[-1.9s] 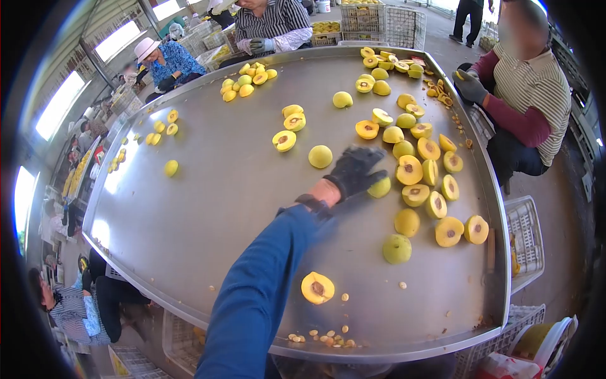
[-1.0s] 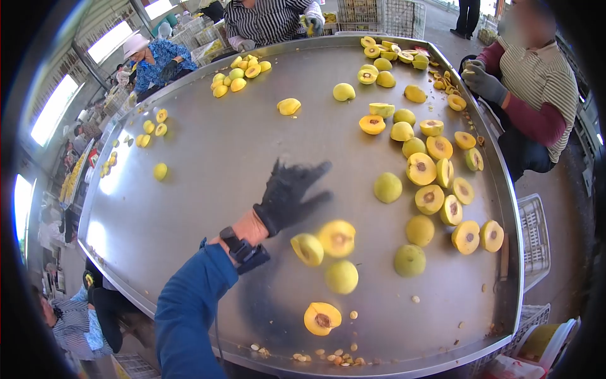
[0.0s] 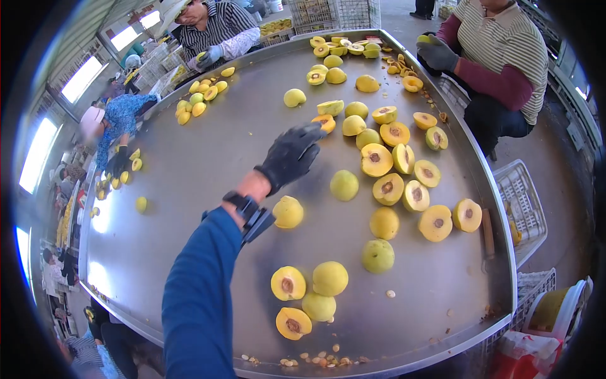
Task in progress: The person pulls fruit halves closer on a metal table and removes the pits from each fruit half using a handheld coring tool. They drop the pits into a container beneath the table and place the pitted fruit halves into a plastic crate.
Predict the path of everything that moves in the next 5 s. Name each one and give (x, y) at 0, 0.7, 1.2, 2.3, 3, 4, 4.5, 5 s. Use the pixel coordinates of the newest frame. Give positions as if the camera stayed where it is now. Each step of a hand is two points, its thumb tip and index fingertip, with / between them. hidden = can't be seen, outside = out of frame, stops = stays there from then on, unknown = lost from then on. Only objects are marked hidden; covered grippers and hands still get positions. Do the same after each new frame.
orange-yellow peach half: (324, 123) (317, 272) (338, 277) outside outside outside hidden hidden
orange-yellow peach half: (294, 323) (294, 323) (294, 323) (294, 323) (294, 323) (294, 323) (299, 334) outside
golden peach half: (287, 212) hidden hidden (312, 298) stops
left hand: (313, 148)/(323, 132) (323, 308)/(333, 278) (337, 300)/(343, 271) outside outside outside/(193, 378) (293, 368)/(288, 353) outside

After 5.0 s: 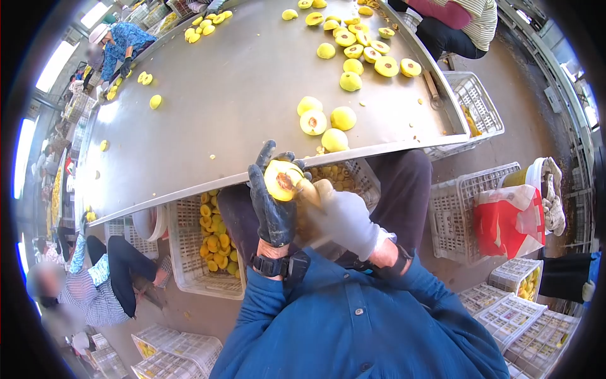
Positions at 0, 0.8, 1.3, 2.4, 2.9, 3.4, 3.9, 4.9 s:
wooden-handled coring tool: (307, 190) (315, 203) (312, 215) (335, 198) (343, 214) (354, 165) (319, 156) (303, 181)
orange-yellow peach half: (283, 180) (301, 183) (312, 194) (231, 196) hidden hidden hidden hidden
yellow peach half: (313, 122) (313, 122) (313, 122) (313, 122) (314, 123) (312, 136) (302, 171) (259, 182)
left hand: (270, 171)/(276, 147) (281, 155)/(311, 154) (300, 181)/(321, 176) (210, 192)/(228, 176) (310, 123)/(299, 112) (314, 136)/(304, 122) (285, 162)/(297, 151) (254, 169)/(248, 154)
right hand: (307, 204)/(319, 197) (308, 219)/(307, 225) (313, 235)/(309, 228) (337, 209)/(345, 201) (341, 223)/(348, 218) (345, 175)/(344, 169) (306, 170)/(305, 165) (303, 198)/(307, 182)

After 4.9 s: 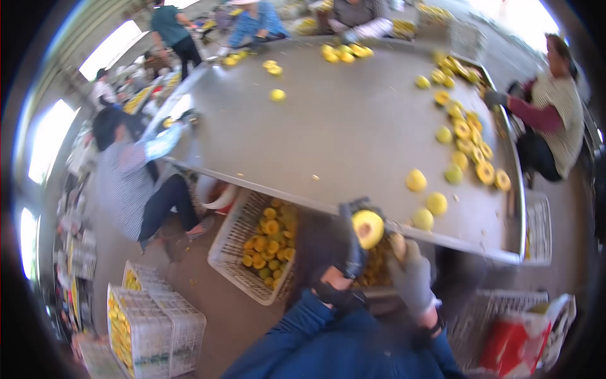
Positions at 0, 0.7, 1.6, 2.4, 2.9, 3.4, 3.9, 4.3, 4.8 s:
wooden-handled coring tool: (398, 244) (378, 247) (387, 277) (399, 280) (402, 252) (414, 276) (430, 278) (443, 266) (411, 252)
yellow peach half: (366, 228) (379, 231) (402, 261) (404, 262) (381, 236) (271, 209) hidden hidden hidden
golden peach half: (416, 180) (416, 180) (416, 180) (416, 180) (416, 180) (416, 180) (418, 180) (418, 177) (410, 233)
left hand: (370, 217)/(366, 201) (375, 221)/(374, 208) (386, 225)/(415, 247) (435, 218)/(445, 229) (363, 217)/(382, 216) (280, 215)/(275, 210) (410, 191)/(425, 174) (415, 162)/(422, 164) (394, 213)/(416, 213)
right hand: (390, 257)/(400, 247) (377, 265)/(381, 250) (380, 292)/(376, 293) (399, 295)/(398, 307) (404, 288)/(398, 291) (408, 280)/(409, 282) (423, 283)/(428, 276) (434, 271)/(435, 268) (403, 266)/(415, 262)

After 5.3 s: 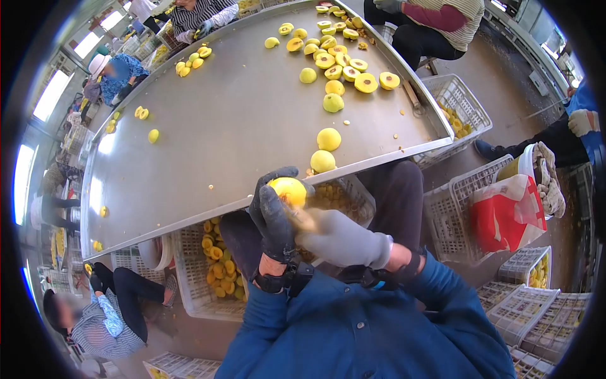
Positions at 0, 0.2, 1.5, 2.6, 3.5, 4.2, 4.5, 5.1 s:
wooden-handled coring tool: (300, 218) (303, 224) (294, 215) (335, 238) (357, 202) (310, 201) (315, 214) (314, 230)
golden peach half: (287, 192) (296, 200) (275, 216) hidden hidden hidden hidden hidden
yellow-green peach half: (323, 161) (323, 161) (323, 161) (323, 161) (305, 143) (299, 187) (303, 194) (309, 211)
left hand: (261, 190)/(289, 175) (262, 188)/(310, 181) (250, 203)/(277, 203) (191, 225)/(184, 219) (294, 130)/(309, 128) (268, 176)/(301, 168) (277, 180)/(304, 173) (277, 187)/(319, 195)
right hand: (297, 237)/(299, 235) (311, 240)/(309, 255) (304, 218)/(310, 214) (336, 247)/(337, 236) (350, 213)/(354, 203) (315, 221)/(308, 197) (313, 232)/(316, 222) (313, 248)/(309, 244)

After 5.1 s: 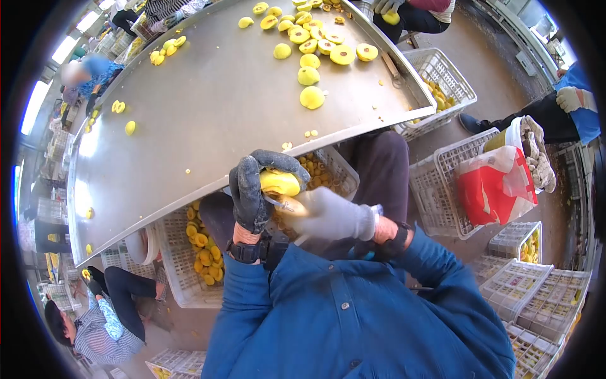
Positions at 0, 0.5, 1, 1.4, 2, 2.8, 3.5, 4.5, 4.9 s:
wooden-handled coring tool: (289, 205) (300, 189) (323, 184) (338, 180) (313, 160) (296, 184) (300, 201) (303, 195) (312, 198)
yellow-green peach half: (279, 183) (255, 171) (180, 212) hidden hidden hidden hidden hidden hidden
yellow peach half: (312, 98) (312, 98) (312, 98) (311, 98) (273, 141) (279, 175) (288, 181) (197, 221) hidden
left hand: (243, 159)/(290, 166) (215, 160)/(242, 138) (166, 198)/(160, 190) (304, 105)/(302, 85) (250, 122)/(278, 116) (263, 157)/(281, 156) (271, 167)/(293, 158) (197, 229)/(189, 220) (222, 153)/(212, 138)
right hand: (289, 224)/(285, 220) (301, 200)/(303, 196) (324, 193)/(331, 186) (338, 187)/(340, 179) (317, 175)/(324, 159) (305, 200)/(309, 185) (296, 221)/(293, 219) (305, 203)/(309, 192) (312, 207)/(318, 199)

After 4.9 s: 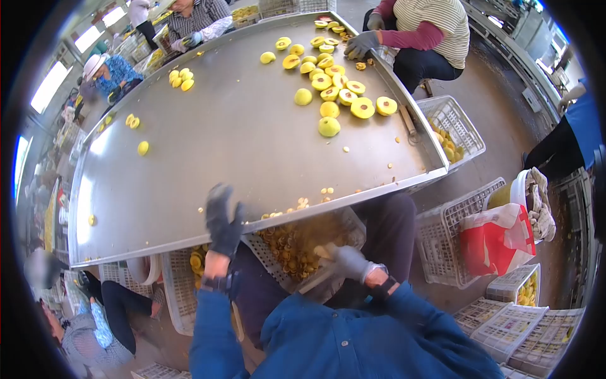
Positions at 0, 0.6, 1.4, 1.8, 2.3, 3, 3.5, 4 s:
wooden-handled coring tool: (323, 252) (323, 246) (313, 238) (303, 245) (319, 249) (309, 273) (327, 248) (328, 260)
golden peach half: (329, 110) (335, 111) (285, 219) (290, 237) (300, 232) (309, 253) (238, 245) hidden
left hand: (241, 205)/(231, 189) (342, 122)/(337, 105) (256, 201)/(290, 194) (258, 219)/(296, 219) (287, 217)/(302, 213) (278, 227)/(317, 231) (214, 248)/(230, 233) (249, 214)/(249, 193)
right hand: (322, 261)/(328, 253) (322, 253)/(330, 250) (313, 253)/(322, 236) (307, 261)/(316, 251) (319, 271)/(318, 277) (313, 293)/(311, 295) (327, 260)/(336, 251) (329, 269)/(335, 261)

